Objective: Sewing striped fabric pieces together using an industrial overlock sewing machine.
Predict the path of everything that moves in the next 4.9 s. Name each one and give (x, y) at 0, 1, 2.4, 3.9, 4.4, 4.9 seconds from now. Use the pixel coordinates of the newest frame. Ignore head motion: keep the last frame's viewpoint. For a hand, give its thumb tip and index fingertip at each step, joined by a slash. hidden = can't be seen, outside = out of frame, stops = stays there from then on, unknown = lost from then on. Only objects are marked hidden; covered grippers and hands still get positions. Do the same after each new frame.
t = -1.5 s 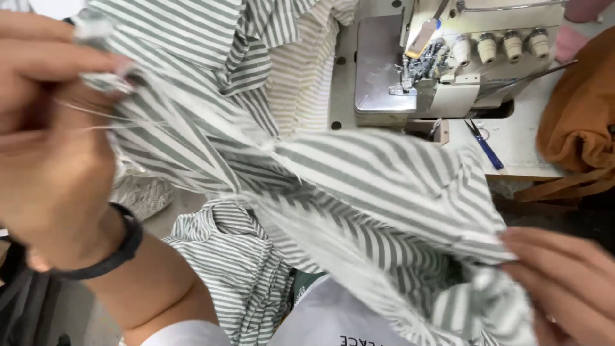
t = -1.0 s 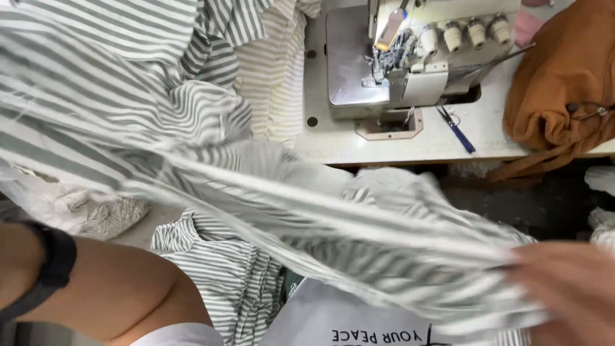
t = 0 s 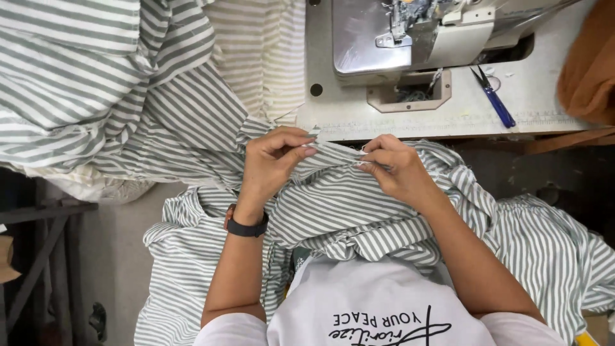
green and white striped garment: (351, 207) (350, 201) (372, 205) (372, 206) (380, 203) (390, 200)
left hand: (314, 148)/(313, 140) (263, 132)/(255, 132) (300, 123)/(294, 121) (364, 141)/(363, 132) (334, 155)/(332, 150) (355, 144)/(348, 141)
right hand: (361, 165)/(363, 167) (406, 186)/(413, 184) (472, 175)/(476, 187) (361, 133)/(362, 131) (414, 129)/(412, 134) (442, 137)/(443, 141)

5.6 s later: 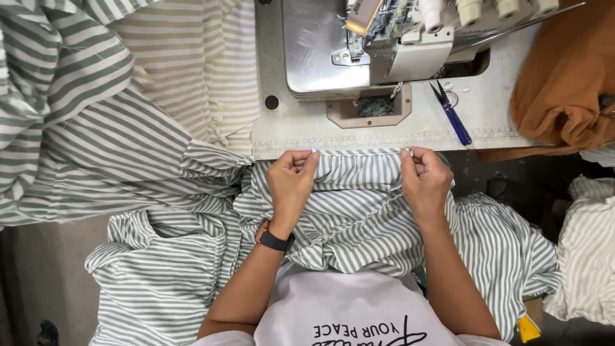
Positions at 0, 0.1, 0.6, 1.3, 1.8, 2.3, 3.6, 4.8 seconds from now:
green and white striped garment: (354, 213) (355, 213) (355, 210) (353, 213) (357, 212) (365, 222) (359, 236) (357, 233)
blue thread snips: (451, 113) (451, 113) (451, 113) (451, 113) (451, 113) (451, 113) (392, 160) (390, 161)
left hand: (317, 156)/(312, 155) (318, 156)/(312, 155) (314, 156)/(310, 155) (314, 156)/(310, 155) (314, 154)/(306, 147) (398, 151)/(399, 147) (378, 161)/(383, 158) (379, 166)/(379, 159)
right hand: (406, 152)/(408, 153) (406, 151)/(408, 152) (404, 150)/(407, 149) (405, 154)/(406, 151) (407, 150)/(409, 149) (412, 147)/(413, 147) (391, 165)/(390, 171) (397, 161)/(388, 176)

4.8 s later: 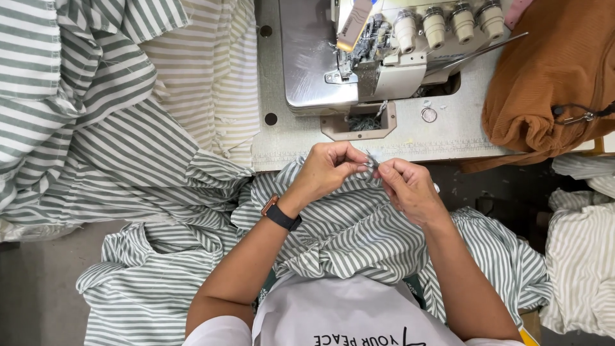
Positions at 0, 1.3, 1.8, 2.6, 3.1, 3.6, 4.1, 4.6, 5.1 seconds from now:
green and white striped garment: (351, 231) (322, 228) (301, 229) (316, 225) (302, 228) (295, 235) (273, 242) (271, 229) (254, 232)
blue thread snips: (379, 165) (437, 136) stops
left hand: (368, 167)/(368, 160) (295, 247)/(302, 242) (270, 277)/(252, 280) (223, 242)/(214, 228) (258, 283)/(245, 288) (249, 299)/(234, 299) (220, 270)/(225, 260) (188, 249)/(196, 247) (271, 314)/(278, 319)
right hand: (384, 163)/(377, 178) (333, 222)/(332, 213) (347, 184)/(352, 176) (357, 199)/(353, 204) (358, 203)/(356, 212) (354, 207)/(349, 211) (321, 199)/(315, 194) (296, 237)/(296, 228) (317, 224)/(316, 226)

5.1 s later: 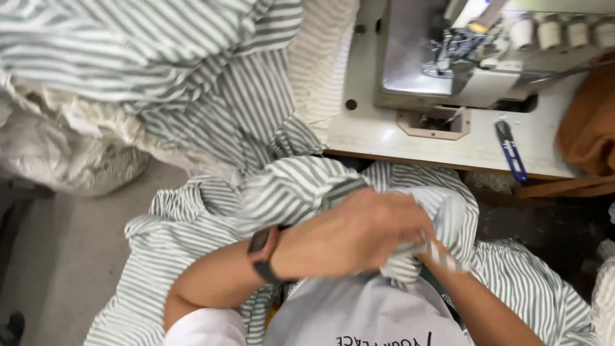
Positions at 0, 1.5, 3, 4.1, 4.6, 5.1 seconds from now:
green and white striped garment: (356, 187) (411, 199) (385, 196) (401, 210) (396, 207) (393, 204)
left hand: (415, 229)/(421, 235) (337, 167)/(347, 160) (308, 147)/(310, 146) (334, 157)/(336, 158) (333, 155)/(336, 157) (322, 151)/(322, 152)
right hand: (394, 204)/(392, 206) (363, 228)/(371, 192) (363, 222)/(369, 220) (423, 236)/(426, 240) (369, 190)/(376, 192) (370, 190)/(372, 194)

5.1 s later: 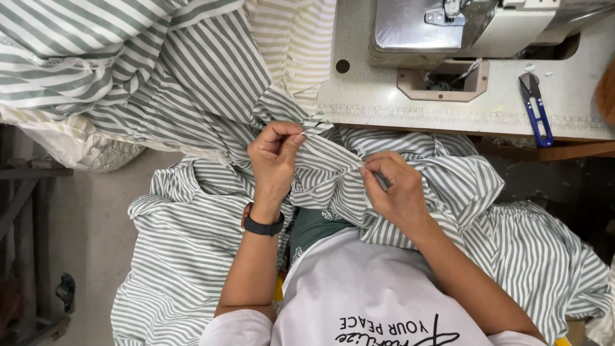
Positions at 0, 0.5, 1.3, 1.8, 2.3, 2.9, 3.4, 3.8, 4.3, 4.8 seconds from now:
green and white striped garment: (384, 187) (402, 188) (398, 194) (392, 188) (382, 188) (369, 182) (373, 182) (370, 185) (362, 194) (380, 194)
left hand: (301, 130)/(302, 132) (362, 148)/(362, 144) (370, 189)/(373, 183) (334, 206)/(334, 203) (322, 159)/(310, 148) (307, 150)/(301, 149) (312, 153)/(304, 146) (318, 152)/(317, 152) (350, 174)/(349, 172) (347, 186)/(361, 184)
right hand: (361, 169)/(363, 174) (410, 205)/(415, 208) (426, 157)/(423, 160) (408, 181)/(416, 190) (385, 198)/(396, 207) (377, 203)/(386, 209) (379, 218)/(374, 214) (382, 216)/(350, 213) (360, 173)/(359, 174) (406, 161)/(405, 164)

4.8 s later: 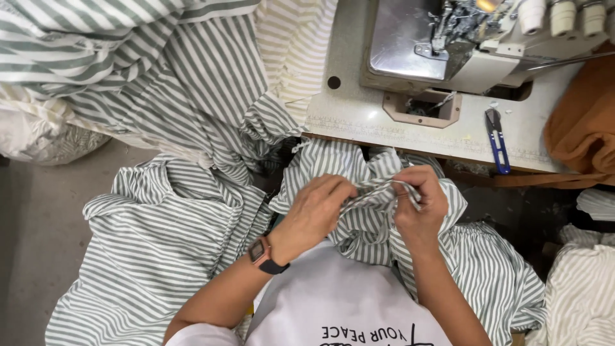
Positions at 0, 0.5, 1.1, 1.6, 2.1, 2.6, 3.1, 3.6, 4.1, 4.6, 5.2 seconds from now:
green and white striped garment: (370, 207) (378, 206) (373, 207) (369, 202) (394, 202) (377, 203) (379, 195) (382, 193) (390, 185) (396, 181) (394, 174)
left hand: (338, 196)/(353, 195) (348, 211)/(344, 183) (327, 201)/(327, 194) (327, 183)/(318, 177) (342, 186)/(328, 189) (348, 178)/(341, 171) (355, 146)/(352, 140) (364, 139)/(359, 135) stops
right hand: (396, 176)/(395, 179) (431, 170)/(430, 177) (435, 174)/(434, 184) (436, 175)/(432, 180) (452, 192)/(449, 196) (421, 177)/(423, 177) (440, 158)/(443, 158) (446, 157)/(449, 157) (451, 154)/(452, 155) (447, 158)/(445, 153) (443, 149)/(443, 152)

